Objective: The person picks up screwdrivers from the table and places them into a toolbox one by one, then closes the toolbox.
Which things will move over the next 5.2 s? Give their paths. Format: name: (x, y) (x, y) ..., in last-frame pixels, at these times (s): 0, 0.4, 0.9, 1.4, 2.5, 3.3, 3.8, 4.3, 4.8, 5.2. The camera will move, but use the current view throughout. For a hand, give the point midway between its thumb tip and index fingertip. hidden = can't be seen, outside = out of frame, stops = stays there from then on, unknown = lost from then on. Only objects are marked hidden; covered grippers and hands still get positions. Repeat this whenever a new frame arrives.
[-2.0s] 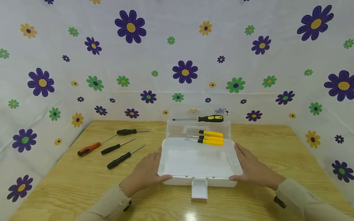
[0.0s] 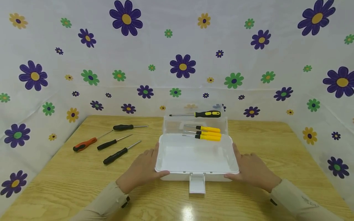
left hand: (160, 154) (159, 154) (156, 150) (151, 143) (132, 139) (123, 144) (120, 149) (118, 153) stops

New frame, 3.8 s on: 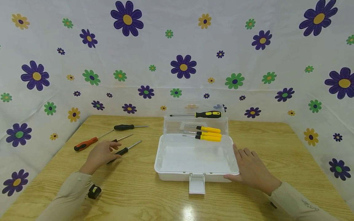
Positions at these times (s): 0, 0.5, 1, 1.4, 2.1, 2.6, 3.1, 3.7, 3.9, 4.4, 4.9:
large black screwdriver: (122, 152) (122, 152) (122, 152) (122, 152) (123, 152) (123, 150) (123, 146) (126, 137) (127, 135) (132, 131) (138, 127)
left hand: (121, 149) (118, 153) (118, 154) (118, 154) (118, 154) (118, 152) (119, 147) (121, 139) (122, 137) (126, 133) (132, 129)

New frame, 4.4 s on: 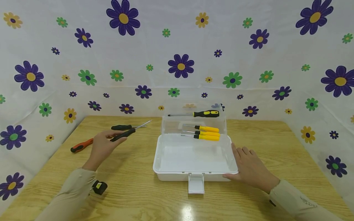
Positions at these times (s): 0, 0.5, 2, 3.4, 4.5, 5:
large black screwdriver: (129, 132) (136, 127) (156, 120) (175, 132) (193, 149) (200, 154)
left hand: (124, 134) (130, 129) (148, 122) (164, 134) (180, 147) (188, 151)

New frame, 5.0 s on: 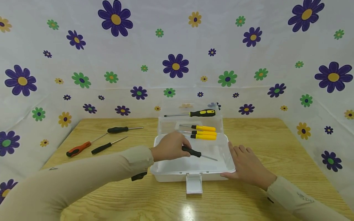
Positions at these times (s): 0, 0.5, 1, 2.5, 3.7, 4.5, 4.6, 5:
large black screwdriver: (197, 154) (201, 154) (201, 154) (201, 162) (199, 165) stops
left hand: (184, 151) (189, 152) (190, 151) (189, 159) (184, 163) (184, 161) stops

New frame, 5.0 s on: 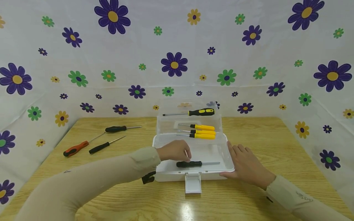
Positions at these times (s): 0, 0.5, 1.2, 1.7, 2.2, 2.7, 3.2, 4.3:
left hand: (183, 158) (180, 152) (167, 142) (152, 135) (135, 131) (120, 131) (107, 135) (105, 142)

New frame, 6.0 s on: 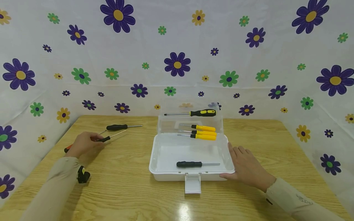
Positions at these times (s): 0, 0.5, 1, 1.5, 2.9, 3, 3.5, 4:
small slim black screwdriver: (107, 139) (110, 134) (113, 131) (120, 129) (145, 130) (147, 131) (160, 136) (175, 142)
left hand: (105, 140) (107, 135) (110, 132) (116, 130) (137, 132) (139, 133) (151, 138) (164, 143)

